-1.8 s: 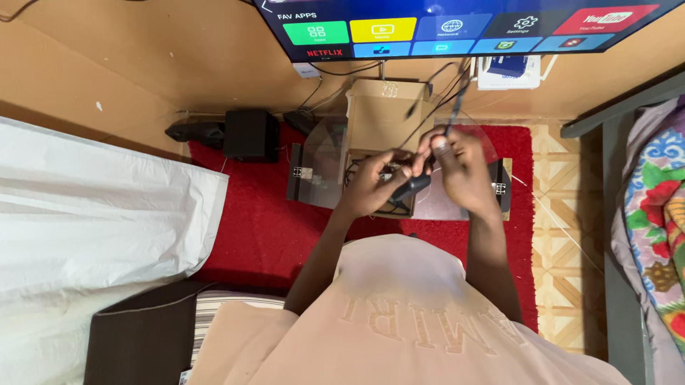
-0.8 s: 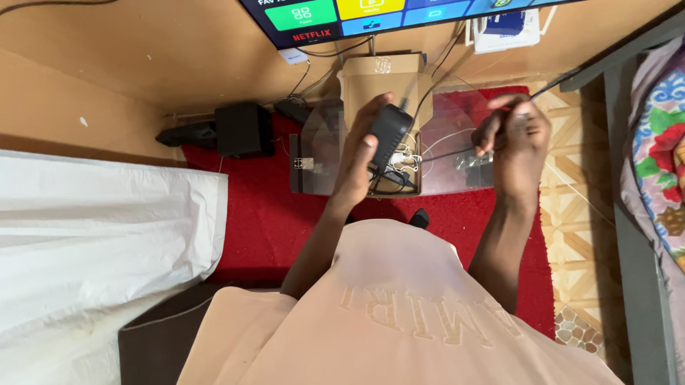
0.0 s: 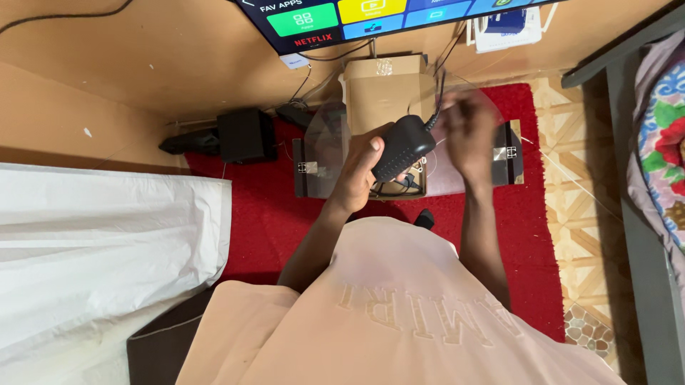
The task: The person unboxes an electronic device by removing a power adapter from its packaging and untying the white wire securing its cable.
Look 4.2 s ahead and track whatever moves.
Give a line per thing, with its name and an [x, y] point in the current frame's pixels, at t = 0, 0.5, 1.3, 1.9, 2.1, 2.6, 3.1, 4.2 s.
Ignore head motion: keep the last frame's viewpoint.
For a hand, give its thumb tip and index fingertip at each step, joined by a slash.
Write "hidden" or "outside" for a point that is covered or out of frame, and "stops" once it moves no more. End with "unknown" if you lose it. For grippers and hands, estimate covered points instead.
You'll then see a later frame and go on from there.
black power adapter with cable: [402, 147] [406, 140] [406, 159] [427, 183] [428, 182] [429, 180] [425, 171] [409, 148]
left hand: [376, 136]/[412, 144] [376, 140]/[414, 134] [415, 184]/[402, 119] [428, 198]/[438, 147] [427, 202]/[428, 159] [425, 193]/[425, 157] [423, 175]/[423, 143] [407, 155]/[392, 122]
right hand: [450, 109]/[441, 102] [432, 104]/[431, 94] [431, 124]/[433, 115] [443, 128]/[441, 129] [443, 129]/[450, 128] [443, 136]/[433, 138] [431, 136]/[431, 117] [410, 168]/[416, 129]

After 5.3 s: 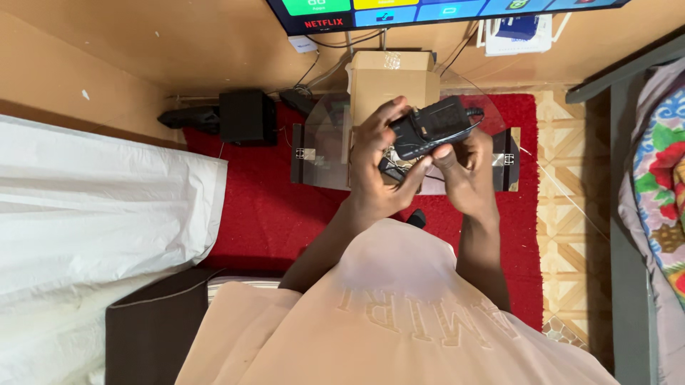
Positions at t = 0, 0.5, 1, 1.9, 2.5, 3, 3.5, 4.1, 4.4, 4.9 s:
black power adapter with cable: [432, 127] [420, 127] [426, 114] [411, 119] [402, 126] [398, 126] [393, 131] [405, 133] [409, 129] [417, 127]
left hand: [432, 155]/[392, 126] [422, 152]/[399, 107] [412, 159]/[399, 125] [405, 151]/[387, 93] [413, 157]/[392, 104] [412, 156]/[385, 102] [418, 157]/[369, 108] [429, 154]/[386, 112] [439, 150]/[395, 109] [445, 146]/[405, 106]
right hand: [439, 148]/[428, 138] [424, 141]/[424, 132] [434, 119]/[428, 121] [427, 120]/[419, 129] [422, 123]/[416, 129] [423, 124]/[416, 124] [422, 124]/[412, 112] [441, 114]/[430, 106] [461, 119]/[458, 110] [458, 131]/[464, 126]

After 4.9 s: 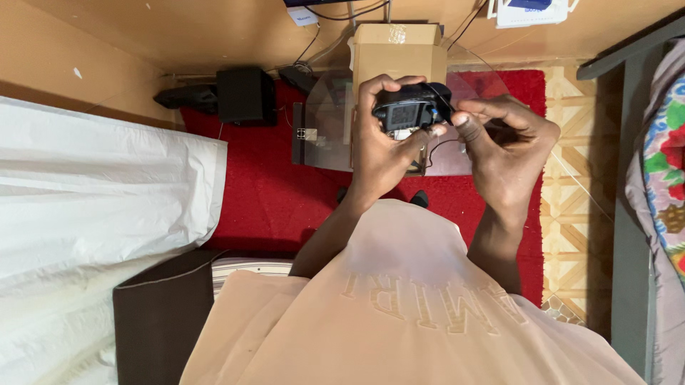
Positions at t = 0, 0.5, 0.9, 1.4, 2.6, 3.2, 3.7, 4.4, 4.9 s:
black power adapter with cable: [412, 108] [407, 103] [405, 102] [420, 99] [432, 107] [426, 108] [425, 109] [426, 114] [421, 107]
left hand: [442, 127]/[400, 85] [435, 125]/[388, 85] [436, 126]/[384, 84] [431, 122]/[399, 90] [443, 137]/[427, 82] [439, 136]/[420, 82] [437, 137]/[416, 85] [438, 135]/[426, 88] [436, 127]/[412, 82]
right hand: [456, 112]/[462, 106] [444, 125]/[453, 117] [442, 116]/[451, 105] [448, 106]/[463, 84] [451, 114]/[466, 81] [455, 105]/[464, 77] [450, 106]/[446, 75] [452, 115]/[459, 82] [452, 107]/[468, 95]

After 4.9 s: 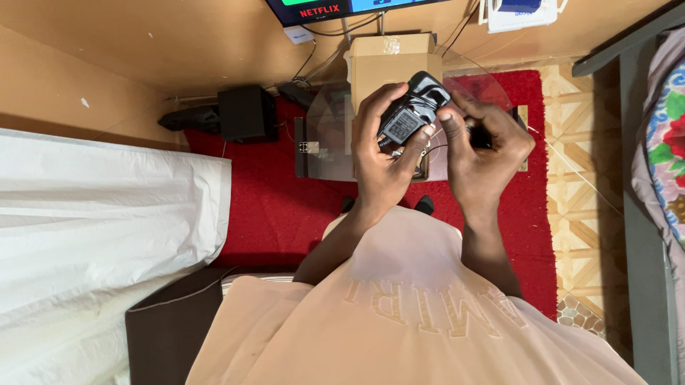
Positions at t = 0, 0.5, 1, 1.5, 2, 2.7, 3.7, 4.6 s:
left hand: [429, 128]/[402, 87] [427, 131]/[395, 76] [422, 132]/[402, 88] [412, 121]/[398, 86] [385, 117]/[383, 72] [392, 112]/[419, 114] [400, 138]/[399, 83] [397, 113]/[407, 90]
right hand: [443, 108]/[458, 95] [431, 119]/[440, 123] [427, 123]/[436, 127] [426, 124]/[427, 124] [417, 123]/[417, 130] [411, 136]/[447, 112] [410, 134]/[419, 80] [414, 131]/[422, 76]

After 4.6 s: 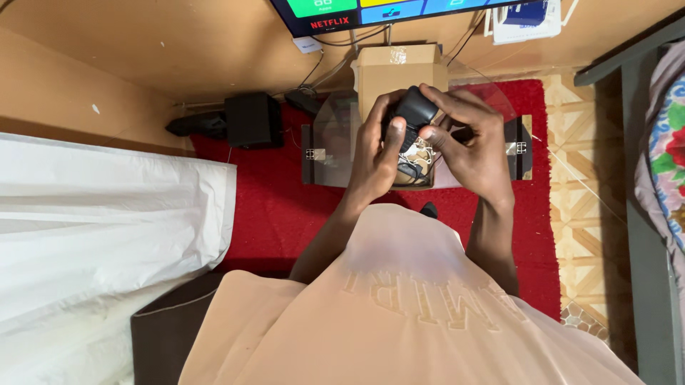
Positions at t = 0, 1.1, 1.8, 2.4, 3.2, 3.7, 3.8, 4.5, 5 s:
black power adapter with cable: [412, 115] [413, 115] [411, 108] [412, 101] [409, 112] [408, 116] [412, 115] [417, 116] [417, 118]
left hand: [401, 119]/[410, 97] [398, 106]/[410, 95] [430, 119]/[410, 83] [402, 111]/[404, 84] [382, 106]/[415, 96] [377, 102]/[419, 106] [382, 101]/[421, 104] [407, 111]/[428, 110] [404, 106]/[427, 99]
right hand: [416, 137]/[425, 85] [421, 129]/[425, 87] [431, 123]/[435, 83] [431, 115]/[440, 100] [440, 105]/[437, 98] [441, 113]/[438, 108] [444, 112]/[442, 106] [437, 115]/[457, 105] [436, 115]/[438, 88]

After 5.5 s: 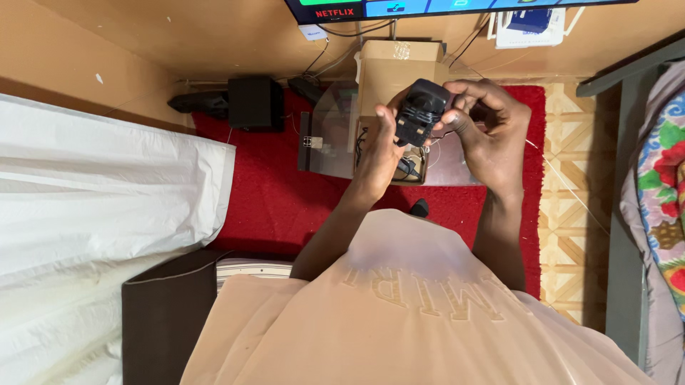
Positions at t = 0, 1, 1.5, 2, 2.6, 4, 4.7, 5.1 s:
left hand: [381, 110]/[420, 91] [433, 122]/[411, 76] [421, 122]/[416, 92] [421, 129]/[420, 92] [429, 131]/[419, 92] [401, 112]/[406, 66] [437, 139]/[407, 93] [433, 137]/[400, 75]
right hand: [441, 115]/[448, 89] [432, 116]/[448, 95] [432, 122]/[445, 112] [442, 125]/[452, 110] [434, 128]/[442, 107] [422, 137]/[434, 95] [429, 133]/[443, 93] [426, 130]/[445, 92]

